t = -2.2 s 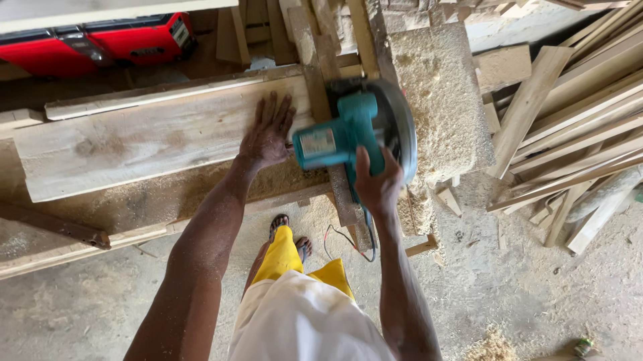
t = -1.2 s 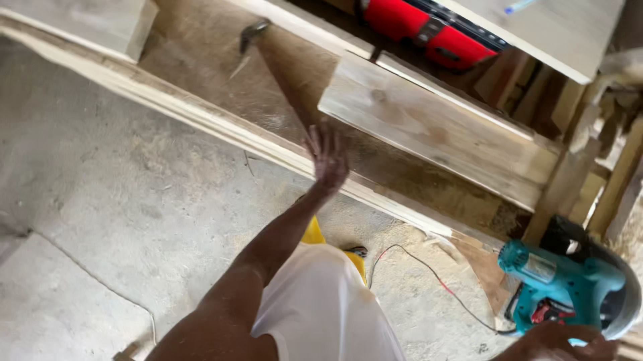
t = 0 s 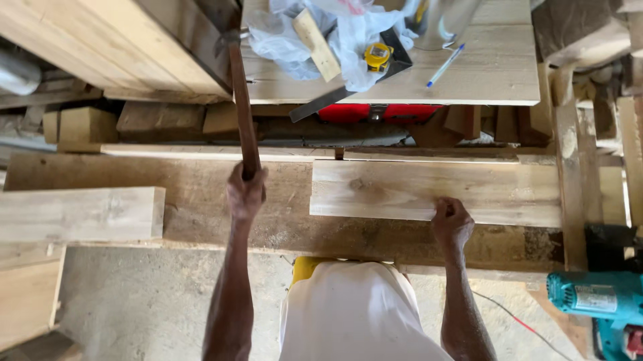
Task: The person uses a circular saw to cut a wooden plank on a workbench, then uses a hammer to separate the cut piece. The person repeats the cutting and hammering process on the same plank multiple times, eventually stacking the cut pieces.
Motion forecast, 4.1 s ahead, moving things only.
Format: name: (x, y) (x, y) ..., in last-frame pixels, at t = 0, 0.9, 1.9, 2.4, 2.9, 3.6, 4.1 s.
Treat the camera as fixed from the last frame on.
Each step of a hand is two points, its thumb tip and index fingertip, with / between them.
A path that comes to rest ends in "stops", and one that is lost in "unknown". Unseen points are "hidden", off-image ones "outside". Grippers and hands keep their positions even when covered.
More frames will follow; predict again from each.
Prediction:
claw hammer with long wooden handle: (244, 115) (250, 88) (250, 88) (250, 88) (252, 86) (243, 120) (396, 182)
wide pale wooden plank with a knot: (434, 193) (438, 199) (427, 214) (382, 215) (378, 213) (388, 209) (388, 209)
left hand: (261, 163)/(251, 157) (340, 189)/(342, 174) (320, 207)/(321, 191) (246, 180)/(254, 180) (255, 119)/(264, 122) (276, 213)/(272, 213) (336, 255)/(329, 248)
right hand: (442, 200)/(443, 200) (406, 224)/(397, 236) (378, 236)/(368, 253) (323, 243)/(319, 262) (357, 211)/(356, 221) (326, 194)/(326, 200) (400, 197)/(405, 178)

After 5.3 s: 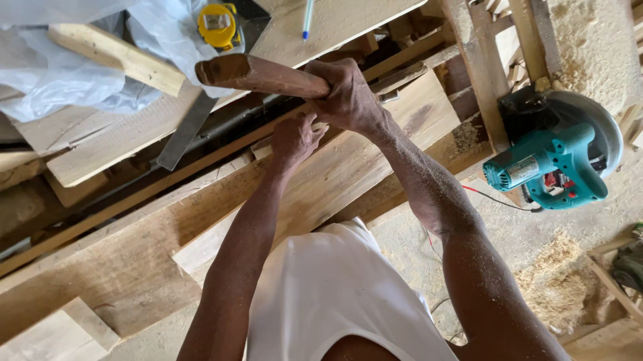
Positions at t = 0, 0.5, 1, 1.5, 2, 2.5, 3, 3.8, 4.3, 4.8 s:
claw hammer with long wooden handle: (291, 82) (318, 117) (473, 123) (328, 100) (288, 106) (295, 92) (387, 94) (431, 69) (460, 69) (502, 88)
left hand: (329, 130)/(311, 116) (319, 126)/(304, 117) (329, 125)/(313, 108) (329, 113)/(306, 89) (333, 114)/(313, 93) (332, 119)/(317, 102) (335, 126)/(321, 119) (331, 128)/(320, 110) (332, 127)/(318, 105) (357, 108)/(361, 104)
right hand: (307, 92)/(309, 89) (240, 135)/(246, 135) (495, 98)/(509, 99) (242, 112)/(244, 101) (294, 120)/(298, 109) (269, 105)/(291, 101) (370, 65)/(376, 63) (487, 13)/(495, 19) (548, 5)/(561, 9) (609, 57)/(611, 57)

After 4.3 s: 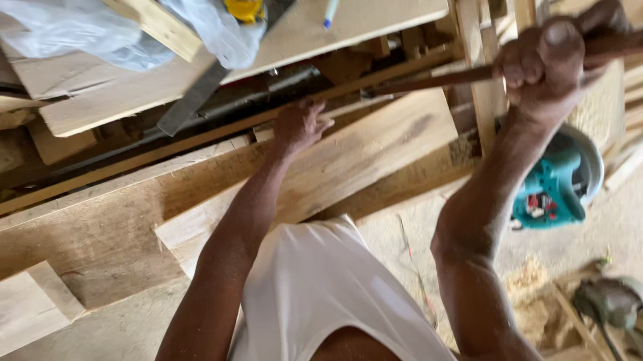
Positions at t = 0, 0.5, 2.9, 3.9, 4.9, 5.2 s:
claw hammer with long wooden handle: (472, 76) (512, 96) (484, 76) (492, 70) (477, 62) (397, 6)
left hand: (335, 122)/(324, 99) (362, 107)/(366, 103) (340, 127)/(338, 100) (341, 124)/(337, 101) (337, 129)/(335, 105) (335, 127)/(333, 101)
right hand: (563, 26)/(574, 32) (617, 77)/(618, 79) outside/(630, 44) outside (460, 9)/(456, 5) (367, 32)/(368, 28)

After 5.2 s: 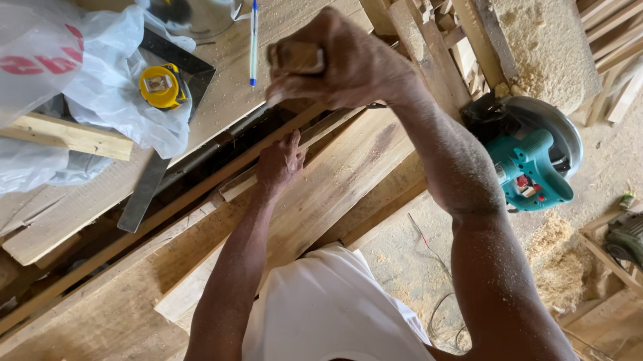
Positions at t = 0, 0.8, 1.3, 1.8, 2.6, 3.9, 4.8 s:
claw hammer with long wooden handle: (301, 60) (420, 103) (467, 67) (416, 76) (454, 180) (395, 267) (405, 256)
short thin wooden strip: (306, 138) (303, 141) (304, 143) (299, 145) (284, 170) (330, 257) (339, 253)
left hand: (304, 154)/(295, 130) (305, 154)/(294, 133) (303, 155)/(291, 132) (293, 155)/(289, 135) (276, 191)/(291, 196) (331, 257)/(329, 261) (339, 255)/(340, 259)
right hand: (277, 96)/(282, 85) (404, 79)/(404, 77) outside/(551, 11) (403, 20)/(418, 25) (528, 217)/(511, 205) (385, 282)/(388, 288) (400, 264)/(405, 245)

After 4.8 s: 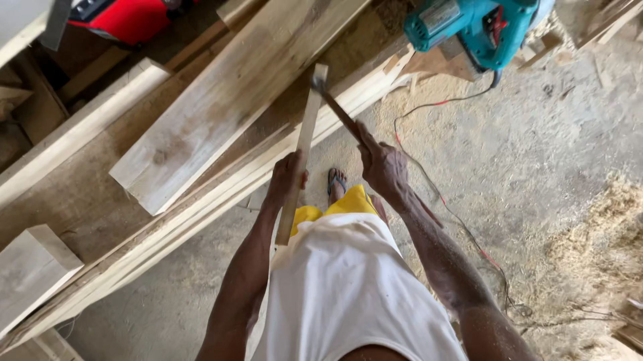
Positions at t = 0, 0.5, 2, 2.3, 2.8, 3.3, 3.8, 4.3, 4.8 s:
claw hammer with long wooden handle: (362, 138) (379, 122) (236, 129) (284, 116) (189, 70) (161, 16) outside outside outside
short thin wooden strip: (302, 152) (271, 144) (211, 61) (167, 87) (133, 20) (145, 11) outside outside outside
left hand: (299, 151)/(306, 163) (254, 149)/(285, 155) (200, 92)/(224, 97) (154, 141)/(150, 125) (124, 98)/(132, 89) (142, 43)/(141, 41) (71, 42)/(61, 36) (102, 46)/(93, 39) (82, 41)/(65, 29)
right hand: (358, 150)/(359, 122) (368, 129)/(371, 102) (218, 133)/(227, 141) (278, 138)/(292, 139) (196, 101)/(219, 111) (165, 27)/(172, 43) outside outside outside

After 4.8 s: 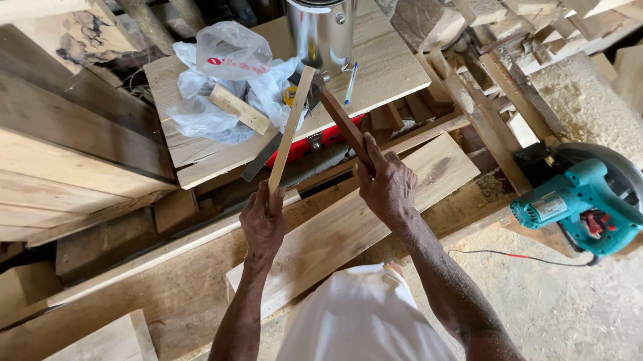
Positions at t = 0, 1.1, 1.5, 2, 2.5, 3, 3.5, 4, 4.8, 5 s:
claw hammer with long wooden handle: (362, 150) (342, 181) (332, 188) (350, 166) (390, 154) (466, 124) (433, 145) (429, 119) (389, 79) (389, 79)
short thin wooden strip: (284, 148) (294, 141) (300, 132) (287, 139) (284, 154) (242, 192) (307, 191) (314, 190) (369, 180) (391, 171)
left hand: (279, 190)/(269, 180) (291, 174)/(279, 163) (305, 164)/(301, 156) (285, 171)/(272, 159) (279, 180)/(263, 164) (243, 201)/(236, 201) (295, 199)/(302, 213) (298, 204)/(297, 210) (368, 183)/(368, 186) (400, 162)/(400, 163)
right hand: (358, 165)/(369, 132) (334, 186)/(340, 178) (325, 189)/(329, 191) (348, 173)/(350, 158) (392, 161)/(397, 160) (440, 115)/(450, 111) (426, 133)/(432, 129) (418, 125)/(427, 119) (440, 125)/(439, 122) (406, 193)/(409, 187)

